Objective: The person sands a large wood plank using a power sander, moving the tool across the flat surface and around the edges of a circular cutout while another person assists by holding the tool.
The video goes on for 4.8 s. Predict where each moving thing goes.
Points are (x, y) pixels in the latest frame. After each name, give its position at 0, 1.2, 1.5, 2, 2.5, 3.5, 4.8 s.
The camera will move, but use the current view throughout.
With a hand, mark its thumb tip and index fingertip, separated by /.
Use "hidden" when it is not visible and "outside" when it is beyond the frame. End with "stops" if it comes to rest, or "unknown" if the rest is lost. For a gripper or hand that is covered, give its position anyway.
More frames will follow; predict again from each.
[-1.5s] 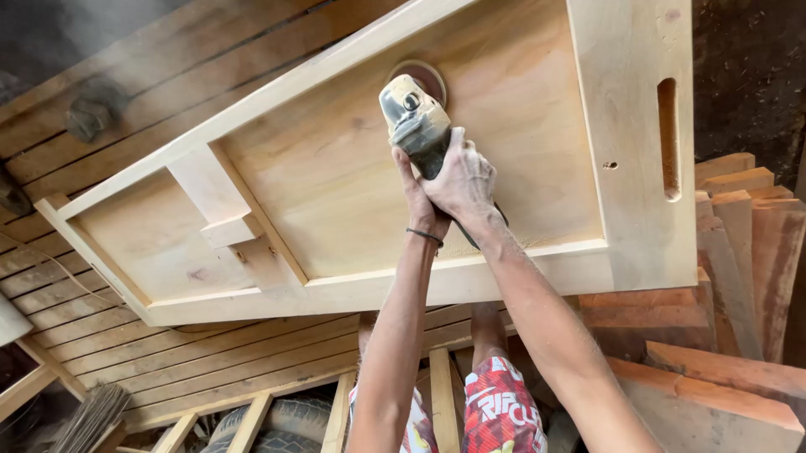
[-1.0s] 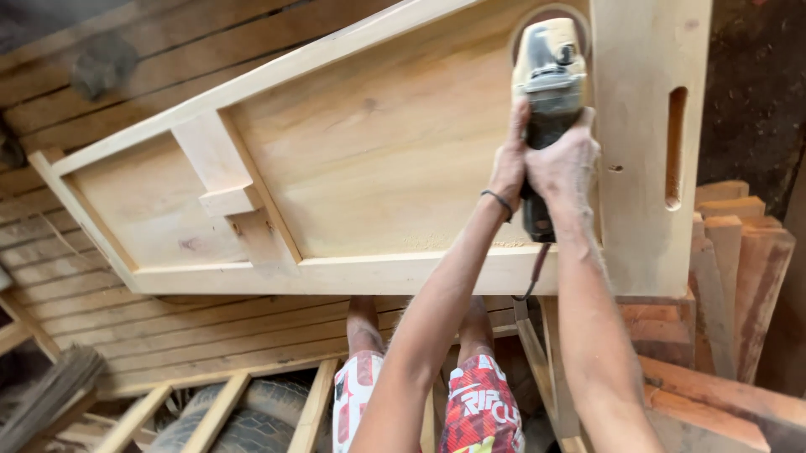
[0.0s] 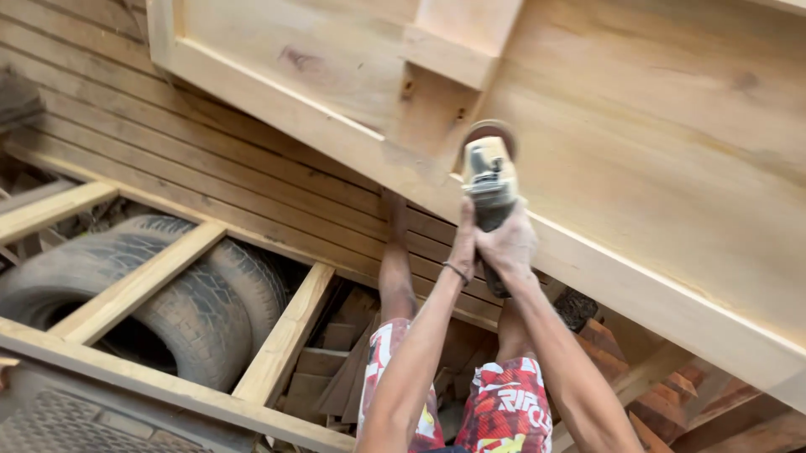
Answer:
angle grinder with sanding disc: (492, 201) (403, 125) (422, 131) (430, 136) (471, 152) (442, 217) (465, 219)
left hand: (464, 202)/(501, 200) (371, 131)/(429, 126) (395, 134)/(443, 132) (405, 145)/(443, 138) (446, 158)/(483, 152) (416, 226)/(453, 200) (442, 231)/(473, 214)
right hand: (467, 218)/(506, 202) (385, 147)/(423, 127) (401, 150)/(439, 133) (411, 159)/(448, 142) (449, 176)/(489, 156) (439, 240)/(460, 209) (446, 240)/(479, 209)

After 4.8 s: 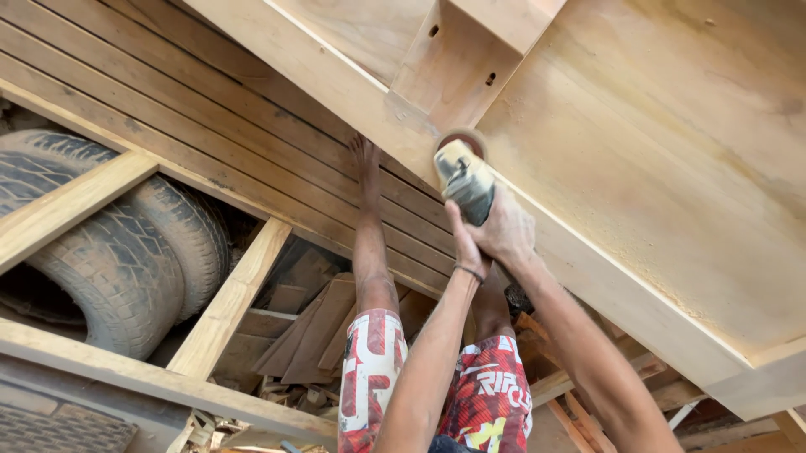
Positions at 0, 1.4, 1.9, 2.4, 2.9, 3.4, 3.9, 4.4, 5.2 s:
angle grinder with sanding disc: (472, 195) (482, 129) (464, 174) (453, 126) (437, 141) (411, 167) (455, 110) (422, 118) (430, 87)
left hand: (445, 204)/(475, 189) (450, 135)/(490, 131) (438, 186)/(469, 173) (423, 135)/(471, 127) (405, 151)/(450, 135) (380, 172)/(429, 145) (427, 117)/(464, 114) (395, 130)/(441, 128) (400, 92)/(451, 93)
right hand: (452, 216)/(491, 187) (453, 150)/(501, 137) (444, 199)/(484, 175) (434, 155)/(473, 135) (423, 171)/(458, 147) (396, 191)/(430, 166) (427, 133)/(473, 118) (404, 145)/(443, 123) (406, 109)/(453, 91)

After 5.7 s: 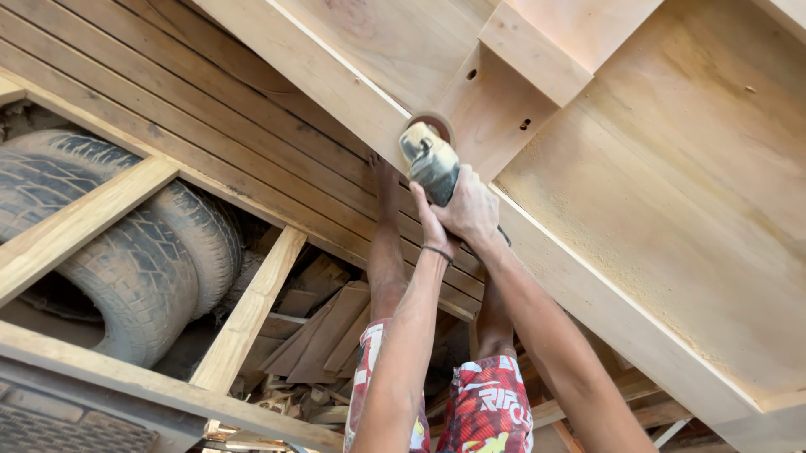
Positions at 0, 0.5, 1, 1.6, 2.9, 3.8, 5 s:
angle grinder with sanding disc: (437, 176) (486, 133) (443, 180) (441, 235) (658, 417) (445, 243) (509, 309)
left hand: (409, 186)/(449, 171) (454, 138)/(495, 136) (414, 188)/(448, 181) (413, 236)/(434, 226) (646, 404)/(624, 389) (421, 232)/(440, 237) (490, 302)/(501, 296)
right hand: (422, 199)/(460, 179) (461, 154)/(506, 146) (424, 199)/(464, 188) (426, 246)/(467, 239) (654, 410)/(665, 419) (431, 243)/(467, 248) (498, 318)/(531, 320)

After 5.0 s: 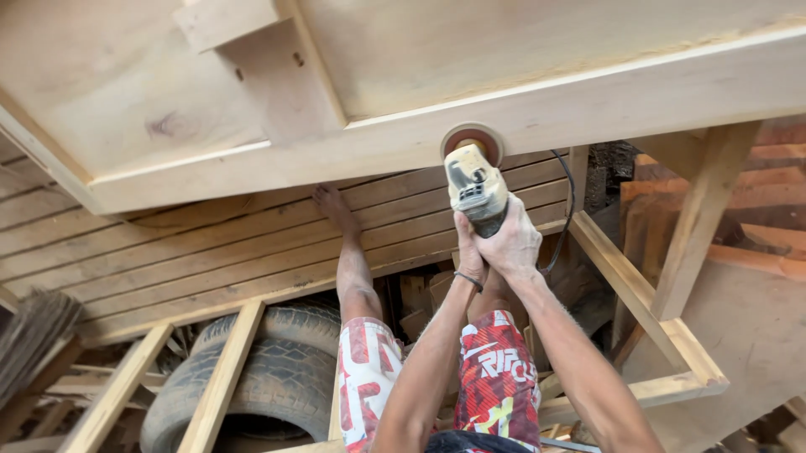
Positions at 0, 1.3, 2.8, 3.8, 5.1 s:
angle grinder with sanding disc: (482, 204) (387, 203) (639, 194) (472, 209) (395, 172)
left hand: (456, 214)/(484, 196) (364, 214)/(403, 196) (609, 198)/(621, 187) (446, 218)/(470, 202) (388, 178)/(419, 183)
right hand: (465, 223)/(507, 195) (366, 219)/(405, 193) (614, 202)/(652, 194) (453, 222)/(496, 198) (361, 194)/(413, 181)

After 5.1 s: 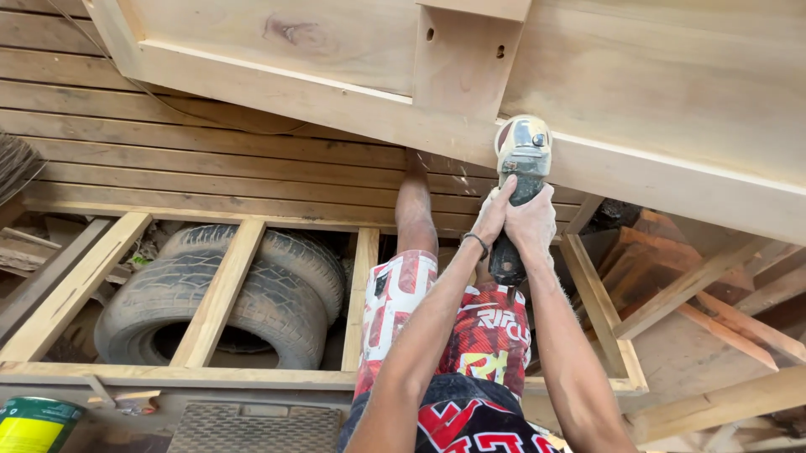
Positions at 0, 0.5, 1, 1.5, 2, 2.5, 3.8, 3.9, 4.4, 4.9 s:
angle grinder with sanding disc: (521, 176) (514, 177) (526, 178) (596, 201) (701, 225) (805, 243) (606, 227) (550, 232) (329, 204) (280, 180)
left hand: (511, 179)/(525, 189) (504, 177)/(521, 192) (515, 180)/(529, 195) (585, 199)/(597, 211) (684, 226)/(682, 236) (793, 241)/(771, 253) (587, 226)/(595, 230) (536, 234)/(548, 234) (331, 214)/(353, 205) (278, 189)/(301, 183)
right hand: (495, 188)/(536, 191) (489, 187)/(529, 190) (502, 189)/(541, 196) (579, 208)/(609, 219) (695, 234)/(713, 246) (801, 249)/(803, 266) (593, 240)/(622, 241) (532, 249)/(570, 242) (294, 240)/(341, 210) (240, 206)/(294, 182)

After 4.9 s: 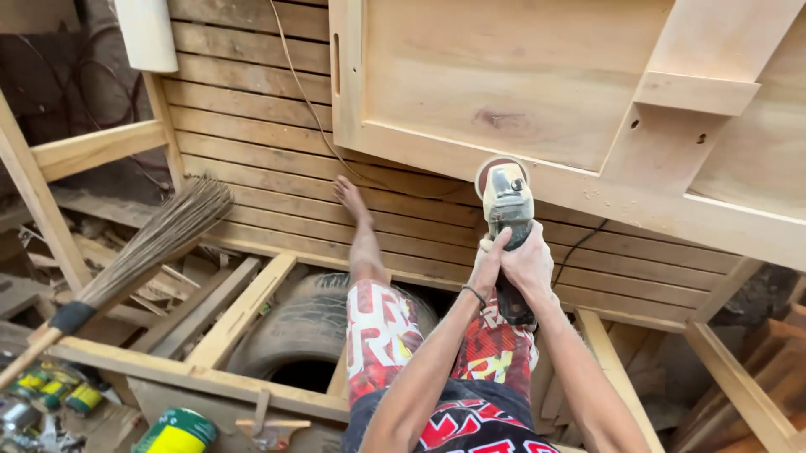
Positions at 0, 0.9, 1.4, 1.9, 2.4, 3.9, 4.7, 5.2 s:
angle grinder with sanding disc: (510, 220) (407, 149) (431, 90) (449, 88) (581, 103) (385, 77) (478, 59) (545, 53)
left hand: (506, 228)/(514, 226) (400, 158)/(416, 159) (424, 97)/(444, 102) (442, 90)/(464, 97) (576, 103)/(570, 127) (377, 83)/(397, 87) (473, 62)/(484, 83) (541, 52)/(546, 74)
right hand: (485, 236)/(524, 223) (387, 160)/(417, 153) (408, 102)/(435, 92) (432, 100)/(461, 96) (558, 104)/(582, 113) (368, 89)/(393, 83) (453, 68)/(483, 69) (515, 59)/(538, 69)

